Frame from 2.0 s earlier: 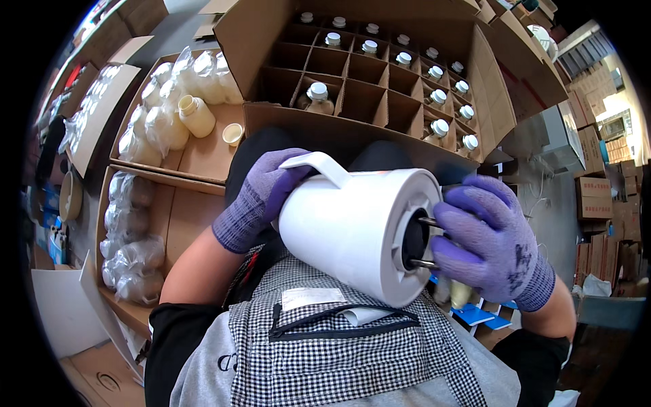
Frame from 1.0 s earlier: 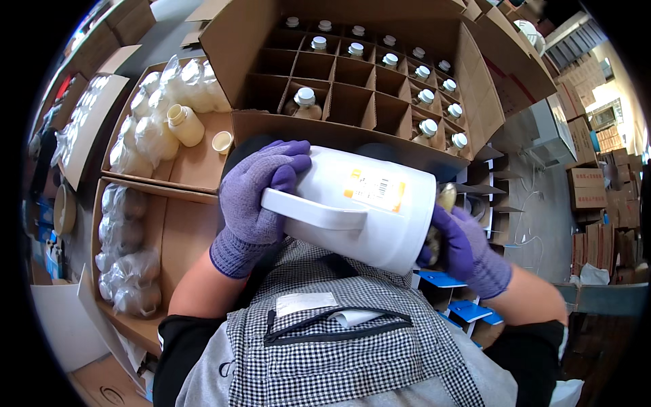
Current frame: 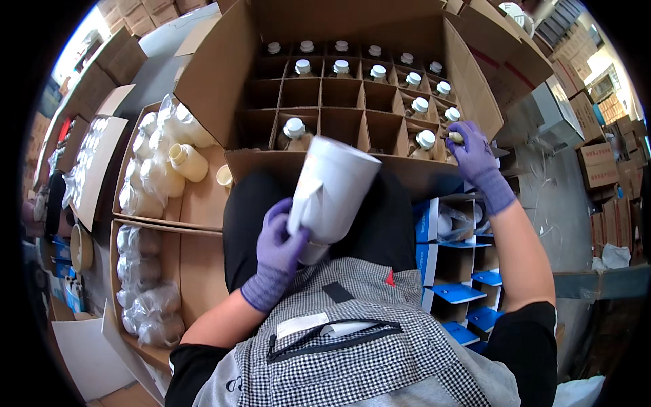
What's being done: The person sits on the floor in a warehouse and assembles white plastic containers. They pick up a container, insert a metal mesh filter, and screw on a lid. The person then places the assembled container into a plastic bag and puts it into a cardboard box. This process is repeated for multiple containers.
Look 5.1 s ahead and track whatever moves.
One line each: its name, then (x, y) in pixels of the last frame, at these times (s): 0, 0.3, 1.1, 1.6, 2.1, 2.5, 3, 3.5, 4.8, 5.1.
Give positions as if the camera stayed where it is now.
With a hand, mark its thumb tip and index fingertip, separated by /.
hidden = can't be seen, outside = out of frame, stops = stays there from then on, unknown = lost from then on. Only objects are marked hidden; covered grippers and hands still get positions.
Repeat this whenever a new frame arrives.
white thermos jug: (331, 193) (328, 199) (309, 218) (313, 214) (313, 214) (313, 214) (313, 214) (310, 195) (500, 257) (467, 268)
two-pronged wrench with yellowish handle: (455, 137) hidden hidden hidden hidden (443, 123) stops
clear plastic bag: (158, 302) (158, 302) (157, 307) (64, 275) (113, 146) (270, 191) (297, 174) (296, 144) (506, 262) (470, 271)
left hand: (306, 230)/(303, 220) (310, 266)/(304, 254) (143, 308)/(142, 310) (44, 267)/(41, 254) (192, 186)/(181, 178) (255, 276)/(273, 237) (244, 259)/(242, 249) (276, 218)/(274, 205) (254, 257)/(263, 243) (276, 265)/(287, 251)
right hand: (448, 142)/(448, 133) (441, 128)/(436, 117) (283, 206)/(276, 177) (157, 221)/(111, 225) (215, 114)/(188, 88) (382, 268)/(372, 253) (365, 257)/(355, 243) (354, 186)/(349, 165) (516, 267)/(515, 253) (493, 277)/(489, 269)

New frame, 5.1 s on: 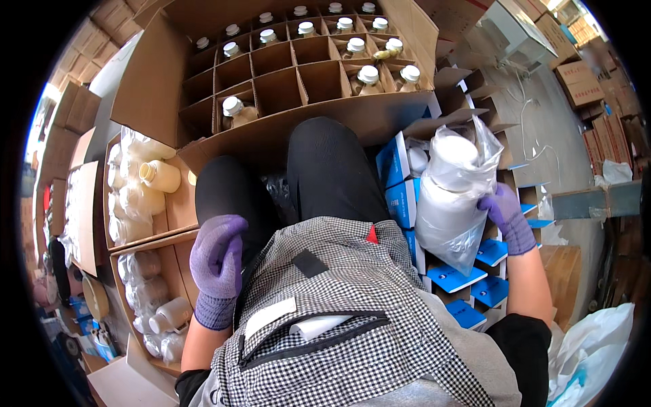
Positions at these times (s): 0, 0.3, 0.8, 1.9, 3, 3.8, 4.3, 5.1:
white thermos jug: (453, 198) (488, 197) (485, 201) (439, 181) hidden hidden hidden hidden
clear plastic bag: (458, 201) (490, 204) (485, 208) (447, 186) hidden hidden hidden hidden
white thermos jug: (175, 313) (175, 313) (175, 313) (175, 313) (177, 317) (160, 236) (332, 120) (320, 83)
white cup lid: (158, 324) (158, 324) (158, 324) (158, 324) hidden (156, 291) (233, 91) (230, 113)
left hand: (232, 241)/(236, 224) (232, 248)/(237, 234) (248, 247)/(254, 234) (252, 249)/(255, 237) (166, 311)/(157, 320) (169, 297)/(144, 281) (238, 106)/(214, 80) (336, 111)/(330, 71)
right hand: (483, 202)/(478, 195) (512, 215)/(509, 206) (508, 214)/(507, 210) (453, 208)/(453, 199) (328, 172)/(311, 157) (157, 217)/(159, 175) (369, 145)/(379, 104) (358, 103)/(373, 57)

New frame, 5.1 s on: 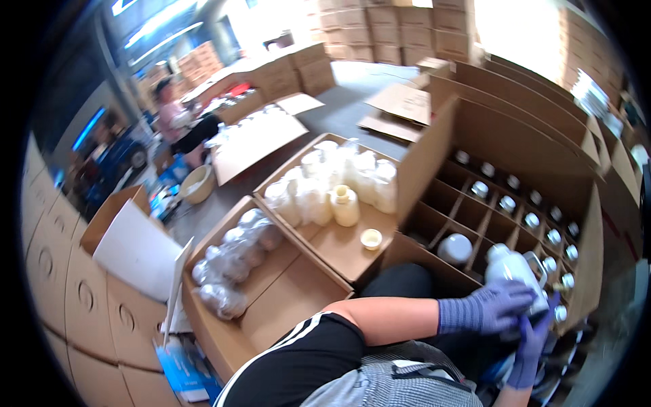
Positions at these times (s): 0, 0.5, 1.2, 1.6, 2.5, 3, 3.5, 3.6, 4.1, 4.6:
white thermos jug: (514, 280) (489, 324) (441, 372) (389, 371) (438, 366) (420, 370) (401, 342) (389, 328) (350, 344) (336, 352)
round white base cap with black center: hidden hidden hidden hidden (471, 359) (460, 374) (475, 341) (487, 342) (404, 371) (399, 373)
left hand: (511, 315)/(529, 286) (480, 379)/(511, 343) (434, 361)/(450, 325) (413, 319)/(419, 315) (409, 302)/(414, 295) (397, 311)/(402, 309) (381, 299)/(386, 303) (373, 295)/(382, 292) (381, 334)/(410, 335) (372, 337)/(399, 339)
right hand: (522, 316)/(552, 287) (537, 337)/(523, 313) (507, 344)/(501, 323) (434, 377)/(453, 350) (465, 379)/(474, 324) (459, 394)/(466, 347) (501, 353)/(498, 333) (509, 343)/(498, 330) (412, 385)/(430, 352) (408, 376)/(416, 357)

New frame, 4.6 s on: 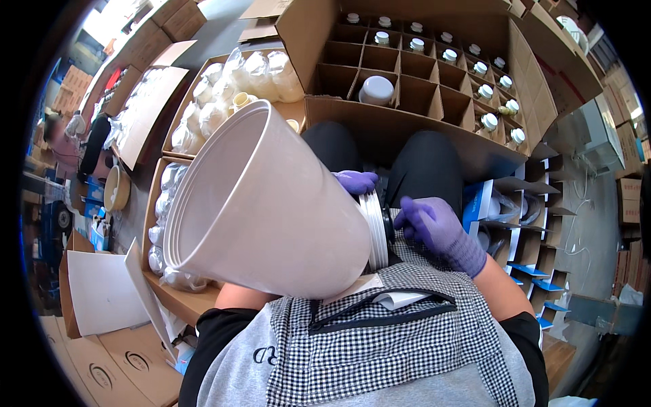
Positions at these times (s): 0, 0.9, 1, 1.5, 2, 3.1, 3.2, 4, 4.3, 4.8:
white thermos jug: (270, 209) (276, 208) (276, 207) (287, 206) (304, 207) (290, 189) (292, 183) (269, 171) (263, 163) (274, 166)
round white base cap with black center: (376, 230) (374, 229) (374, 229) (382, 232) (399, 231) (384, 214) (386, 203) (430, 109) (440, 85) (440, 85)
silver glass liner with white stopper: (381, 40) (381, 40) (381, 40) (381, 40) (381, 40) (381, 40) (381, 40) (387, 27) (390, 22) (388, 166)
left hand: (319, 192)/(353, 180) (327, 196)/(355, 183) (326, 195)/(352, 187) (338, 189)/(365, 193) (349, 223)/(380, 212) (327, 174)/(353, 157) (320, 164)/(345, 149) (261, 145)/(279, 145) (278, 132)/(296, 124) (349, 123)/(363, 125)
right hand: (390, 233)/(387, 212) (394, 236)/(390, 195) (394, 245)/(389, 196) (398, 243)/(391, 196) (399, 246)/(390, 214) (395, 220)/(388, 183) (401, 202)/(395, 168) (371, 49)/(384, 43) (411, 15)/(419, 13) (429, 194)/(429, 176)

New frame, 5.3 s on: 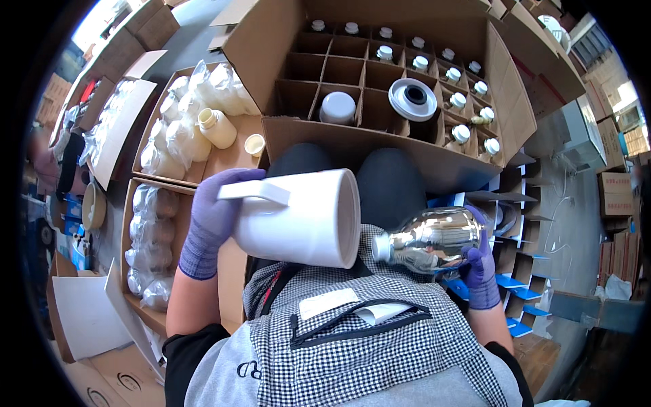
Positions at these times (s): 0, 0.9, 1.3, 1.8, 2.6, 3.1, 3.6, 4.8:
white thermos jug: (297, 217) (453, 242) (469, 262) (451, 225) (450, 224) (298, 165) (295, 179) (345, 205)
white cup lid: (338, 108) (338, 108) (338, 108) (340, 106) (410, 204) hidden hidden hidden
round white base cap with black center: (413, 99) (413, 99) (413, 99) (413, 99) (413, 99) (413, 99) (438, 168) (406, 197)
silver glass liner with white stopper: (432, 241) (425, 246) (452, 265) (427, 196) (371, 170) (318, 149) (298, 178) hidden
left hand: (247, 185)/(266, 174) (439, 285)/(436, 181) (456, 307)/(463, 205) (351, 116)/(338, 84) (389, 228)/(416, 181) (240, 159)/(255, 146) (226, 171)/(251, 167) (295, 173)/(304, 164)
right hand: (468, 249)/(465, 206) (442, 241)/(443, 208) (448, 237)/(449, 208) (446, 226)/(448, 201) (458, 219)/(441, 201) (372, 115)/(379, 122) (455, 146)/(444, 131) (414, 251)/(429, 164)

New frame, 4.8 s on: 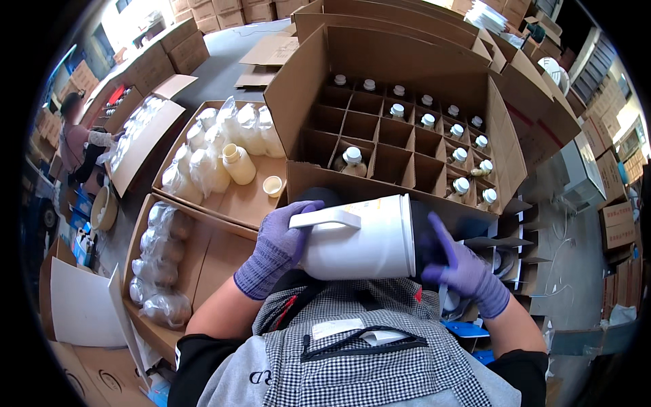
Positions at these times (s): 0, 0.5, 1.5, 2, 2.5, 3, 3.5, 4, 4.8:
two-pronged wrench with yellowish handle: (478, 172) (478, 172) (478, 172) (478, 172) (472, 171) (450, 278) (467, 270) (447, 306) hidden
white thermos jug: (356, 240) (368, 228) (394, 274) (376, 298) (371, 269) (384, 287) (383, 270) (394, 278) (393, 223)
round white base cap with black center: (409, 236) (422, 225) (448, 267) (423, 295) (404, 256) (428, 281) (432, 270) (444, 284) (400, 191)
left hand: (317, 209)/(323, 203) (316, 213)/(321, 204) (351, 228)/(356, 229) (363, 238)/(367, 246) (356, 212)/(368, 216) (377, 224)/(386, 231) (336, 218)/(347, 219) (351, 214)/(358, 217) (360, 273)/(347, 266)
right hand: (414, 280)/(429, 208) (413, 229)/(408, 188) (434, 304)/(432, 209) (399, 326)/(400, 249) (475, 175)/(475, 159) (450, 274)/(433, 257) (451, 273)/(443, 265) (449, 283)/(442, 274) (482, 168)/(474, 153)

